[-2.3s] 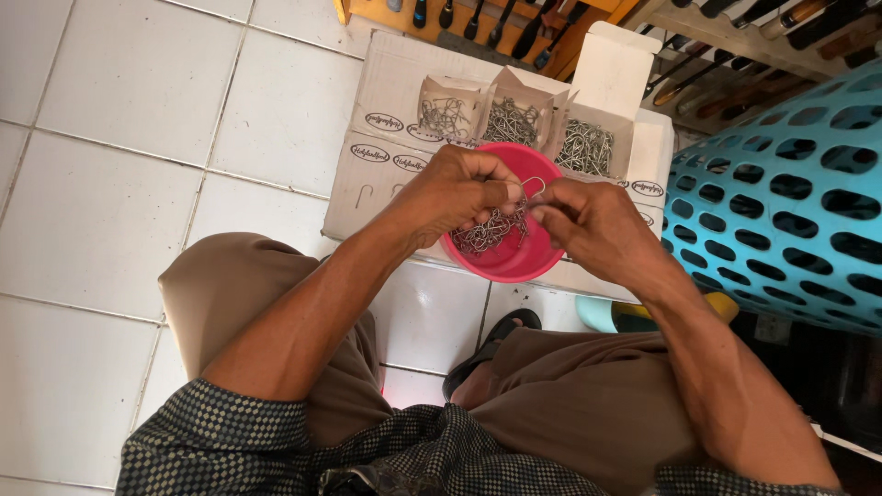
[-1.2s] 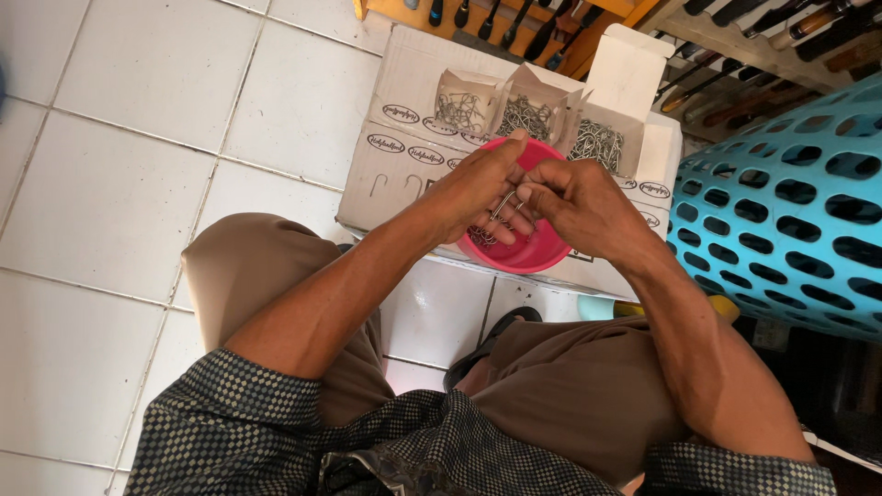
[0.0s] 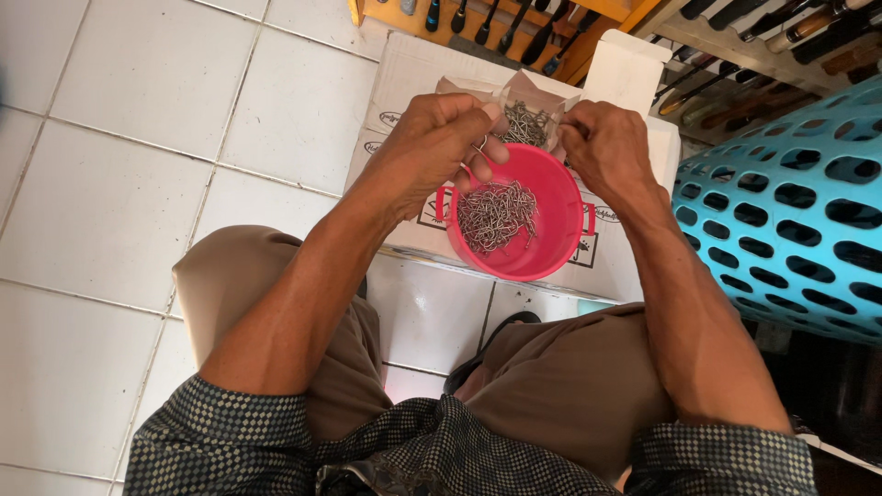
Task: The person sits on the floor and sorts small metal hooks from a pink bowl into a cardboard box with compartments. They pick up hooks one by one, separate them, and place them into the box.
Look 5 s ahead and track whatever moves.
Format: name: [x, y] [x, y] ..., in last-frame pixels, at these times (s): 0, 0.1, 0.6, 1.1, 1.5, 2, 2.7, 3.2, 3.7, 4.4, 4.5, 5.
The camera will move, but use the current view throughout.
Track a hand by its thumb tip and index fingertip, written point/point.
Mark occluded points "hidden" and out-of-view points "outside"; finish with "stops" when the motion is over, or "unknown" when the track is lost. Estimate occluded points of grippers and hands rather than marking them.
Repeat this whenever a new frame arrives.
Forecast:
silver metal hook: [481, 145] [480, 143] [476, 142] [479, 149] [483, 149] hidden hidden [496, 171] [500, 174] hidden hidden hidden
silver metal hook: hidden hidden hidden hidden hidden [517, 210] [537, 170] [548, 175] [513, 175] [529, 167] [535, 158] [565, 152]
left hand: [498, 115]/[510, 136] [496, 115]/[507, 136] [495, 111]/[507, 128] [499, 113]/[511, 130] [500, 116]/[509, 136] [507, 200]/[511, 201] [534, 169]/[541, 170] [508, 113]/[526, 152] [504, 108]/[532, 153] [528, 156]/[537, 164] [526, 158]/[536, 167] [512, 142]/[525, 148]
right hand: [572, 127]/[561, 133] [568, 125]/[557, 136] [554, 122]/[553, 144] [498, 240]/[489, 214] [513, 217]/[511, 216] [520, 226]/[521, 227] [539, 190]/[528, 194] [560, 165]/[557, 168] [520, 160]/[515, 166] [538, 145]/[536, 153] [540, 155]/[538, 156] [575, 146]/[574, 142]

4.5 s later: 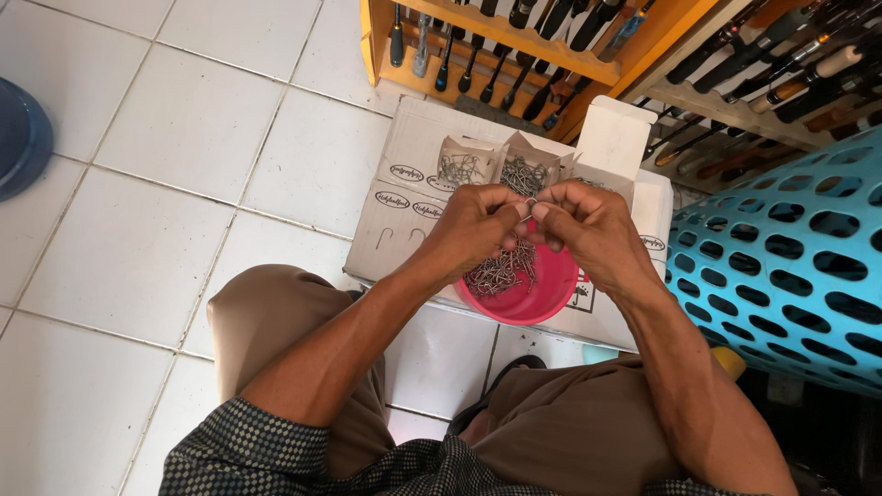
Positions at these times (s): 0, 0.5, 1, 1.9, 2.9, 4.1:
silver metal hook: [531, 211] [557, 207] [551, 192] hidden hidden hidden
left hand: [522, 210]/[532, 218] [509, 196]/[521, 202] [493, 163]/[508, 168] [490, 167]/[504, 171] [494, 165]/[507, 172] [517, 227]/[521, 231]
right hand: [534, 209]/[533, 210] [566, 201]/[566, 197] [559, 192]/[557, 187] [516, 261]/[502, 253] [509, 252]/[513, 254] [551, 242]/[542, 240]

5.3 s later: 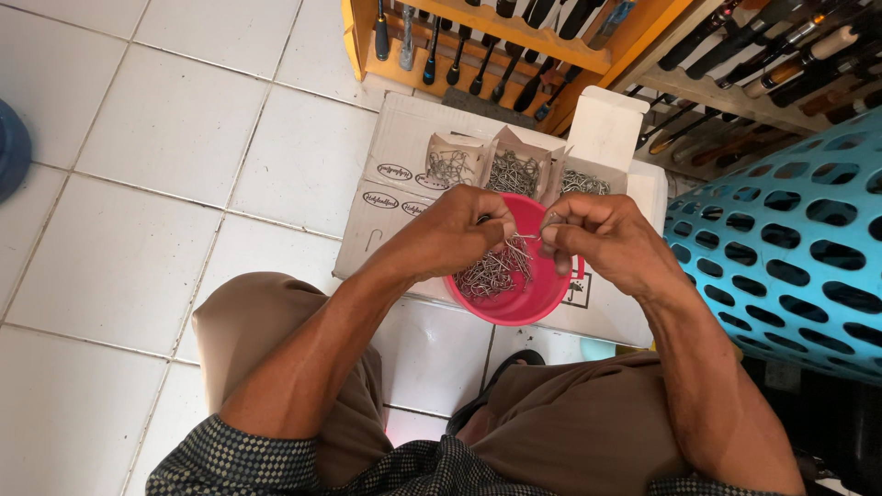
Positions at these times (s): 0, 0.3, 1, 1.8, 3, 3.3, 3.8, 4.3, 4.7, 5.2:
silver metal hook: [526, 237] [522, 230] [529, 230] [503, 226] hidden hidden hidden hidden hidden hidden
left hand: [502, 226]/[510, 241] [499, 225]/[508, 237] [497, 224]/[498, 244] [504, 168]/[509, 205] [438, 122]/[455, 160] [446, 124]/[462, 164] [453, 131]/[463, 173] [484, 193]/[486, 205] [514, 243]/[513, 252] [504, 239]/[502, 254]
right hand: [546, 236]/[540, 234] [543, 248]/[522, 238] [549, 231]/[530, 228] [522, 227]/[508, 217] [501, 171]/[494, 169] [502, 273]/[489, 263] [503, 263]/[506, 265] [529, 243]/[520, 255] [525, 240]/[521, 255] [527, 236]/[518, 237]

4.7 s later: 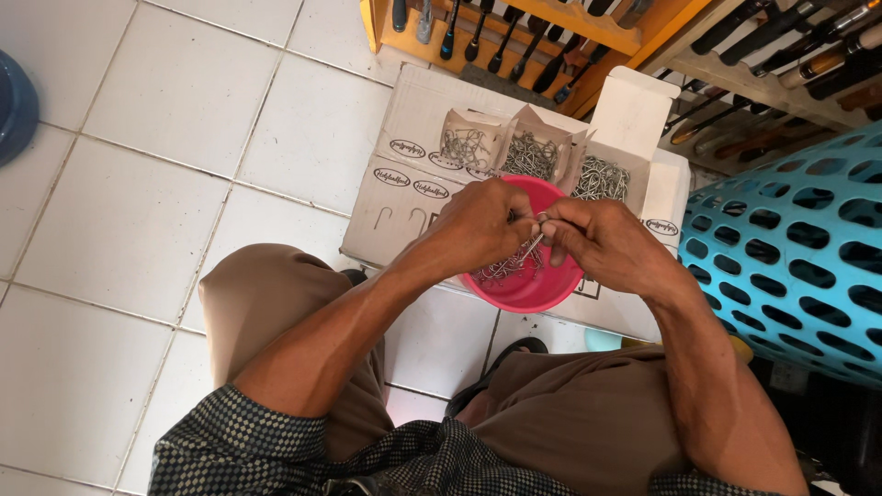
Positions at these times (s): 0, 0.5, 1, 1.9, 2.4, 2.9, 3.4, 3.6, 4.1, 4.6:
silver metal hook: [536, 237] [534, 227] [542, 215] [558, 210] [629, 185] hidden hidden hidden hidden hidden
left hand: [531, 229]/[530, 238] [521, 224]/[518, 240] [517, 216]/[527, 228] [536, 177]/[535, 204] [523, 148]/[530, 186] [517, 140]/[527, 176] [513, 140]/[523, 175] [514, 138]/[522, 176] [514, 146]/[519, 180] [527, 211]/[534, 199]
right hand: [543, 226]/[537, 242] [545, 222]/[536, 223] [557, 220]/[549, 217] [580, 200]/[571, 201] [637, 179]/[632, 182] [606, 170]/[593, 166] [511, 267]/[499, 251] [507, 263]/[504, 255] [541, 223]/[526, 233] [536, 212]/[536, 208]

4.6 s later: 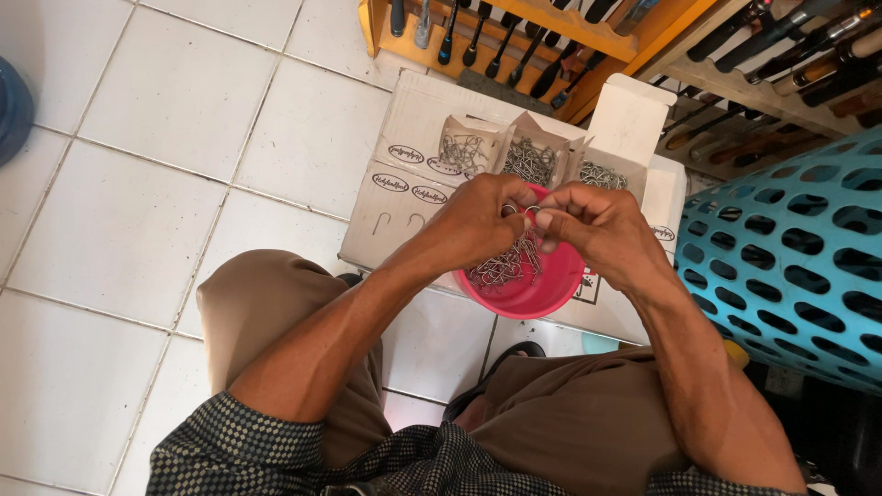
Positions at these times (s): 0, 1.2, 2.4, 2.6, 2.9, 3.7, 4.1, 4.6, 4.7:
silver metal hook: [507, 209] [498, 193] hidden hidden [475, 136] [480, 146] [496, 177] [510, 203] [514, 210]
silver metal hook: [532, 216] [553, 193] hidden hidden hidden hidden hidden hidden hidden
silver metal hook: hidden hidden hidden hidden hidden hidden [528, 245] [537, 214] [542, 208]
left hand: [527, 217]/[534, 205] [503, 143]/[519, 172] [453, 125]/[486, 116] [459, 126]/[491, 121] [468, 127]/[495, 125] [471, 139]/[501, 141] [510, 188]/[526, 193] [526, 201]/[538, 206] [523, 176]/[536, 194]
right hand: [537, 218]/[536, 214] [569, 170]/[568, 172] [534, 175]/[527, 170] [509, 228]/[510, 243] [505, 243]/[491, 223] [508, 237]/[511, 241] [546, 241]/[536, 229] [551, 220]/[542, 207] [553, 213]/[544, 207]

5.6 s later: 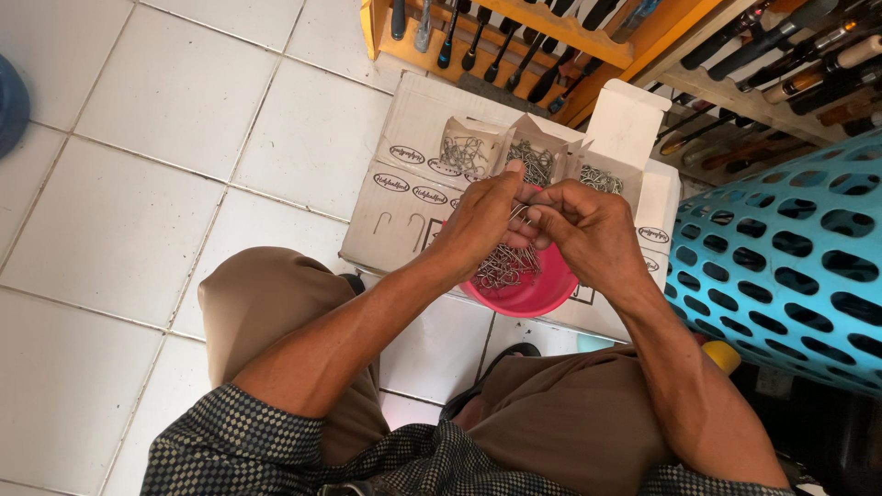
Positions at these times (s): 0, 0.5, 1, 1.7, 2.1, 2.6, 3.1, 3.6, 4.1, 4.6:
silver metal hook: [517, 212] [518, 212] [520, 209] [500, 167] [514, 181] [506, 175] [501, 164] [494, 162] [489, 166] hidden
silver metal hook: [532, 215] [532, 215] [531, 209] [554, 167] [528, 191] [557, 159] [581, 156] hidden hidden hidden
left hand: [516, 160]/[543, 199] [518, 160]/[543, 200] [525, 177]/[543, 196] [493, 173]/[511, 153] [502, 177]/[524, 164] [491, 168]/[515, 159] [492, 165]/[510, 154] [480, 149]/[502, 144] [475, 126]/[507, 148] [514, 178]/[528, 184]
right hand: [528, 210]/[529, 204] [537, 211]/[530, 205] [539, 206]/[536, 191] [577, 173]/[578, 149] [547, 196]/[548, 177] [580, 165]/[581, 148] [590, 160]/[583, 149] [501, 267]/[490, 253] [514, 266]/[506, 259] [556, 233]/[545, 229]

